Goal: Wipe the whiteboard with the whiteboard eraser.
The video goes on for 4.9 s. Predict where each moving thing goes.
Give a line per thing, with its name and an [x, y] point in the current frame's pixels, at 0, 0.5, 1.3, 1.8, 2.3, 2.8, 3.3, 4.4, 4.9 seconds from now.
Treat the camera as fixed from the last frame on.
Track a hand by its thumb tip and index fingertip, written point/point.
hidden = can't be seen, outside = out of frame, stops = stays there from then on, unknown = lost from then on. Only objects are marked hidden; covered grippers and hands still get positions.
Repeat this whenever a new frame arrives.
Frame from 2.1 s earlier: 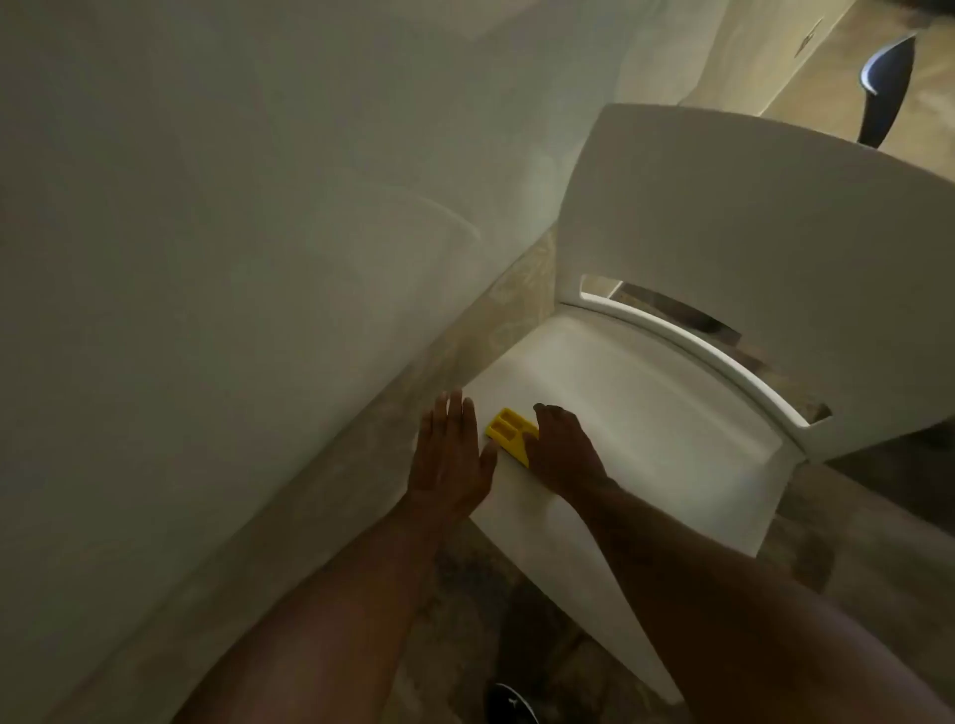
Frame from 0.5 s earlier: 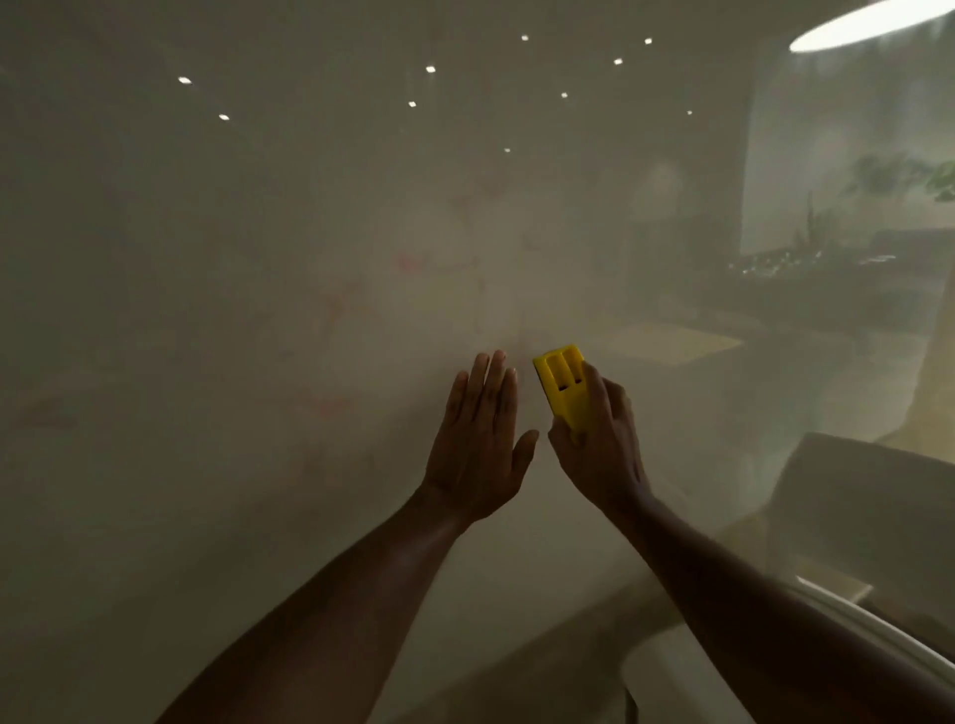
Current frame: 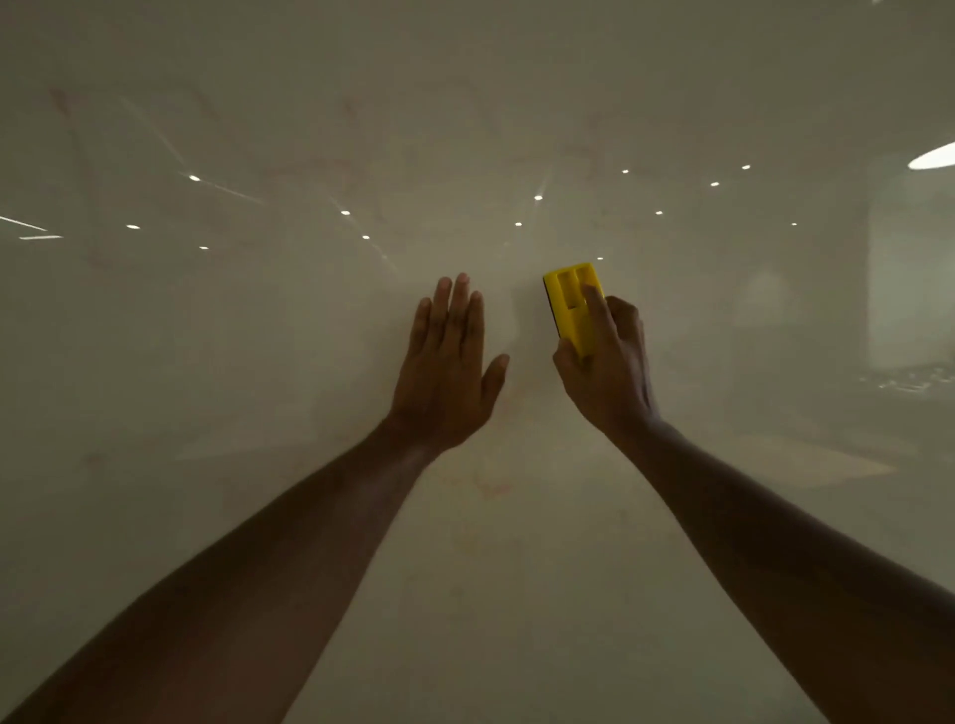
yellow whiteboard eraser: [579, 316] [414, 211] [170, 290] [143, 284] [116, 277] [87, 218] [27, 138] [308, 92] [401, 93]
left hand: [501, 354]/[469, 296] [233, 278]/[183, 220] [103, 309]/[55, 264] [68, 293]/[38, 248] [56, 296]/[24, 250] [57, 297]/[27, 248] [74, 282]/[42, 230] [132, 260]/[101, 215] [197, 245]/[174, 199]
right hand: [564, 349]/[591, 287] [406, 246]/[417, 176] [204, 325]/[149, 287] [177, 314]/[119, 276] [155, 309]/[95, 273] [130, 252]/[63, 208] [66, 173]/outside [305, 133]/[300, 63] [397, 133]/[395, 64]

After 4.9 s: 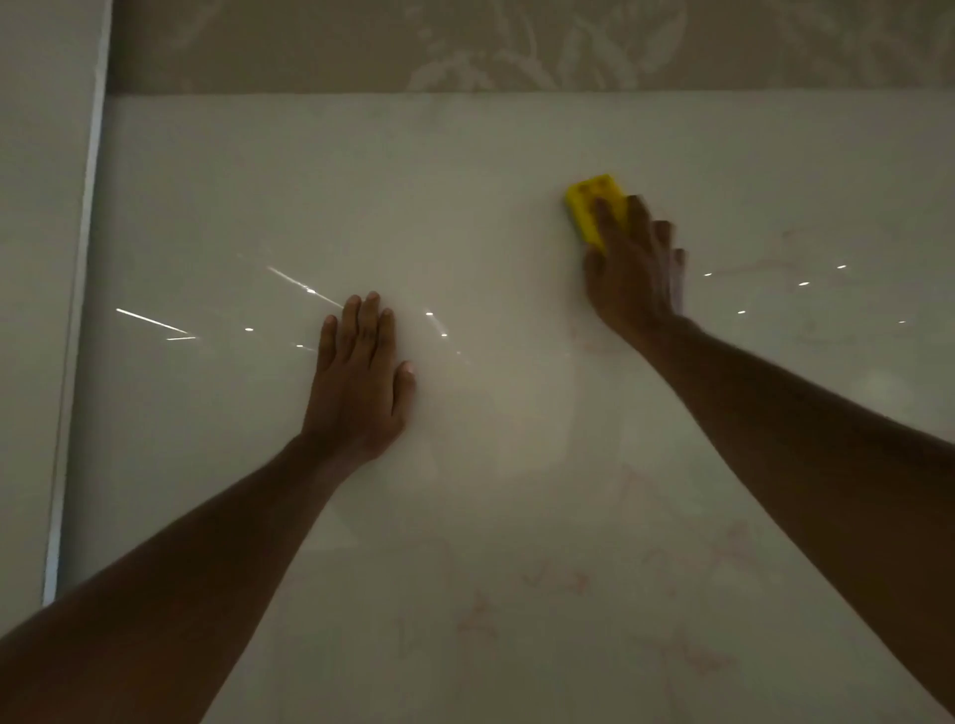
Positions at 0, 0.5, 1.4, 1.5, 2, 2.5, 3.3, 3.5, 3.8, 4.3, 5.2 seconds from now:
yellow whiteboard eraser: [604, 219] [568, 270] [726, 282] [660, 316] [729, 209] [838, 235] [789, 284] [818, 215] [741, 233] [873, 318] [765, 315]
left hand: [404, 362]/[382, 319] [427, 349]/[401, 303] [470, 350]/[448, 306] [479, 347]/[456, 304] [518, 339]/[489, 292] [574, 332]/[535, 283] [579, 332]/[545, 285] [579, 332]/[543, 285] [579, 332]/[541, 288] [576, 340]/[545, 291] [577, 362]/[545, 308]
right hand: [595, 254]/[600, 195] [572, 303]/[542, 249] [704, 315]/[725, 257] [653, 356]/[650, 292] [712, 239]/[727, 184] [814, 259]/[844, 209] [785, 320]/[780, 258] [809, 246]/[820, 188] [745, 270]/[728, 213] [851, 350]/[879, 296] [748, 346]/[768, 293]

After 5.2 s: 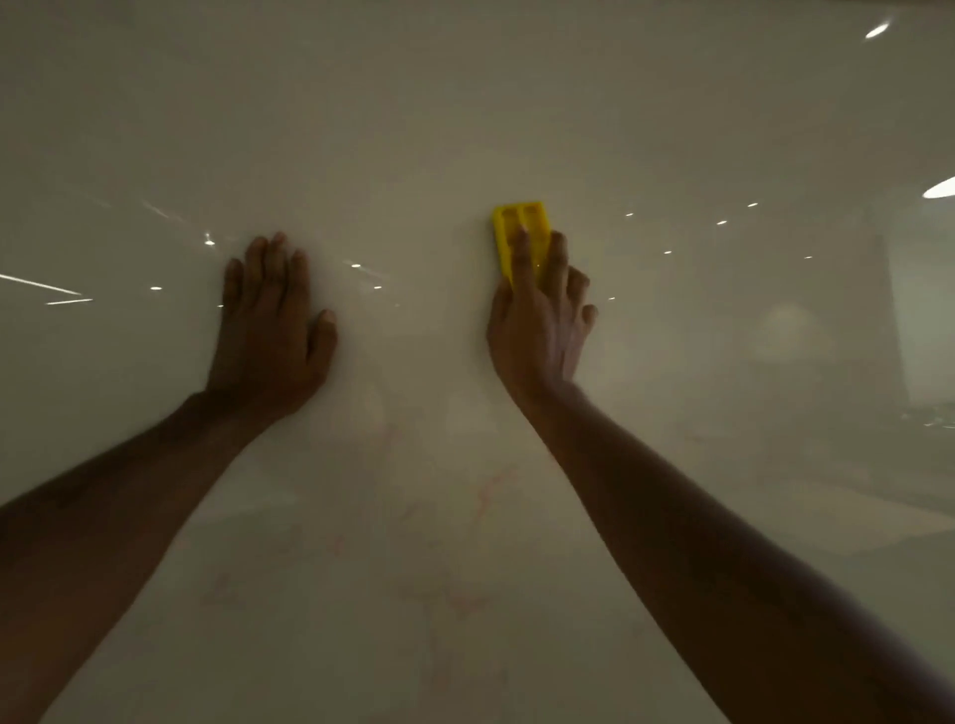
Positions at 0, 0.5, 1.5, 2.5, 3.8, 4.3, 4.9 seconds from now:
yellow whiteboard eraser: [525, 252] [265, 340] outside outside [203, 622] outside [164, 592]
left hand: [325, 312]/[289, 251] [248, 345]/[247, 295] outside outside [175, 667]/[161, 596] outside [156, 617]/[110, 552]
right hand: [510, 286]/[527, 228] [257, 384]/[255, 260] [238, 365]/[237, 312] [225, 378]/[228, 312] [224, 377]/[225, 313] [220, 380]/[223, 315] [187, 603]/[158, 575]

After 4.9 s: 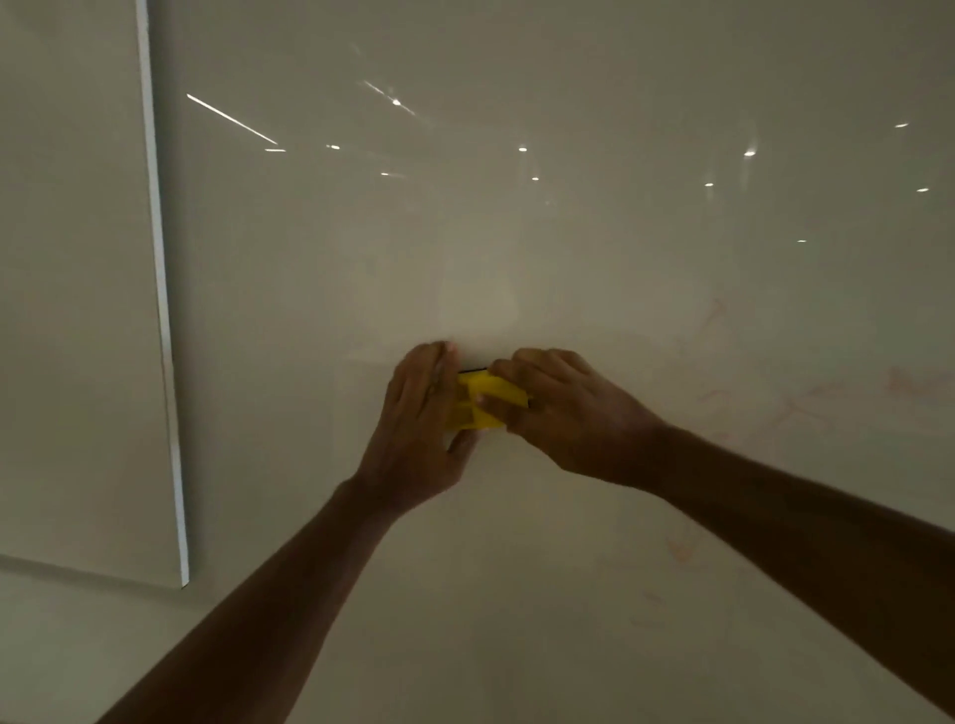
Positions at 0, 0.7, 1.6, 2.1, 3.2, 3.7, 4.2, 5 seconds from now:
yellow whiteboard eraser: [486, 399] [601, 383] [819, 365] outside outside [936, 469] outside [869, 470]
left hand: [469, 417]/[446, 354] [450, 310]/[445, 263] [562, 297]/[552, 242] [623, 300]/[613, 239] [749, 303]/[742, 236] [756, 303]/[746, 235] [739, 313]/[733, 246] [608, 354]/[601, 291]
right hand: [512, 413]/[488, 383] [616, 403]/[607, 374] [810, 407]/[835, 366] outside outside outside outside [857, 520]/[891, 479]

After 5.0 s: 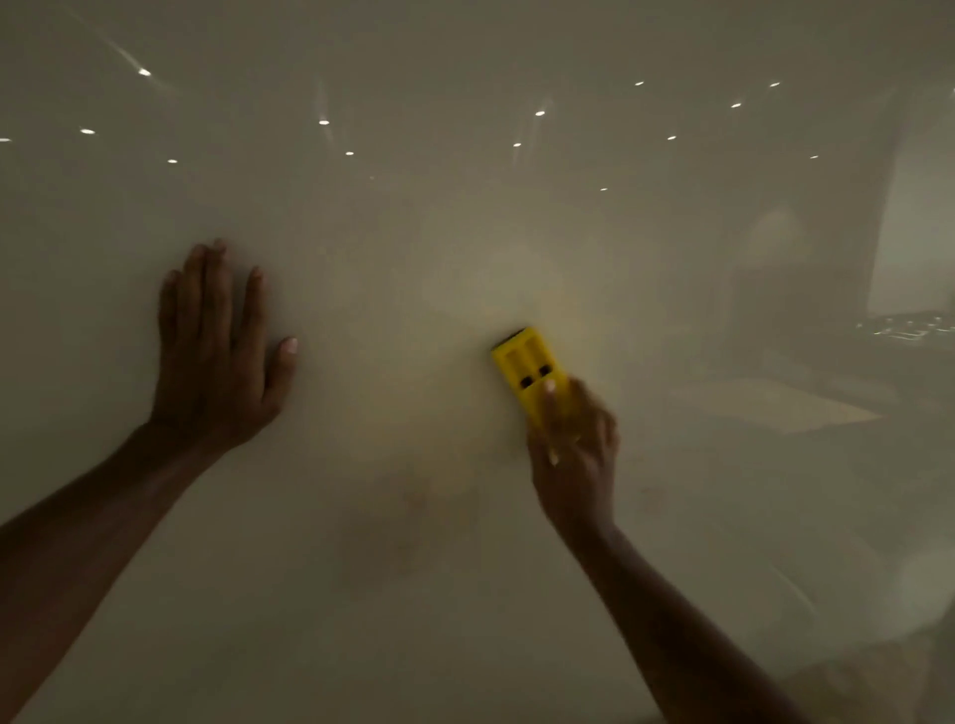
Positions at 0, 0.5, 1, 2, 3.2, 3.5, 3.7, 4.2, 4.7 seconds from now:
yellow whiteboard eraser: [537, 384] [395, 500] [360, 595] [549, 496] [728, 475] [625, 461] [725, 462] [568, 523] [567, 355]
left hand: [281, 332]/[251, 267] [218, 362]/[182, 299] [177, 366]/[141, 303] [246, 392]/[232, 337] [448, 352]/[437, 299] [469, 348]/[459, 296] [468, 349]/[460, 295] [468, 352]/[460, 298] [368, 332]/[349, 277]
right hand: [538, 427]/[550, 387] [429, 514]/[402, 493] [401, 599]/[360, 596] [527, 534]/[555, 498] [694, 502]/[743, 480] [624, 501]/[646, 460] [693, 491]/[734, 469] [551, 562]/[578, 519] [545, 401]/[582, 353]

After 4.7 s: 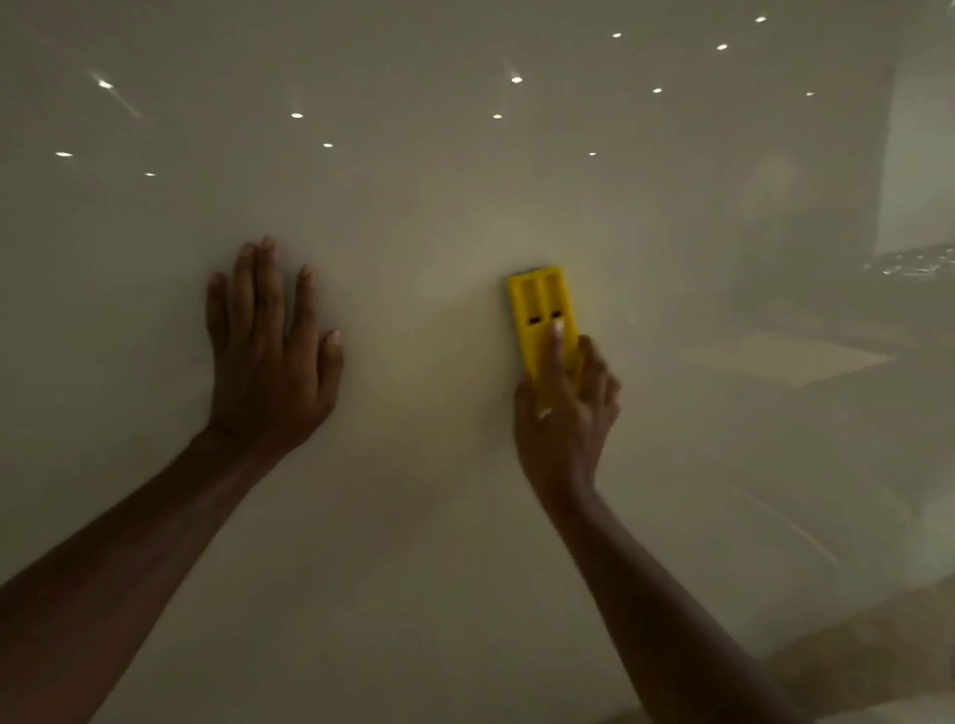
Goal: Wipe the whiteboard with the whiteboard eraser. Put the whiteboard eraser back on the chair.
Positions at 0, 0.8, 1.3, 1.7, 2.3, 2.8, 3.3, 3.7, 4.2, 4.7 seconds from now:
yellow whiteboard eraser: [546, 328] [127, 356] [65, 451] outside outside [478, 334] [666, 492] [801, 638] outside outside
left hand: [326, 326]/[298, 269] outside outside outside outside [219, 369]/[177, 311] [551, 495]/[528, 439] [733, 643]/[707, 581] outside/[799, 685] outside/[822, 722]
right hand: [528, 380]/[561, 325] [197, 397]/[127, 351] [137, 460]/[63, 440] [213, 10]/outside [258, 85]/outside [480, 392]/[490, 320] [662, 553]/[675, 488] [815, 701]/[816, 630] outside outside

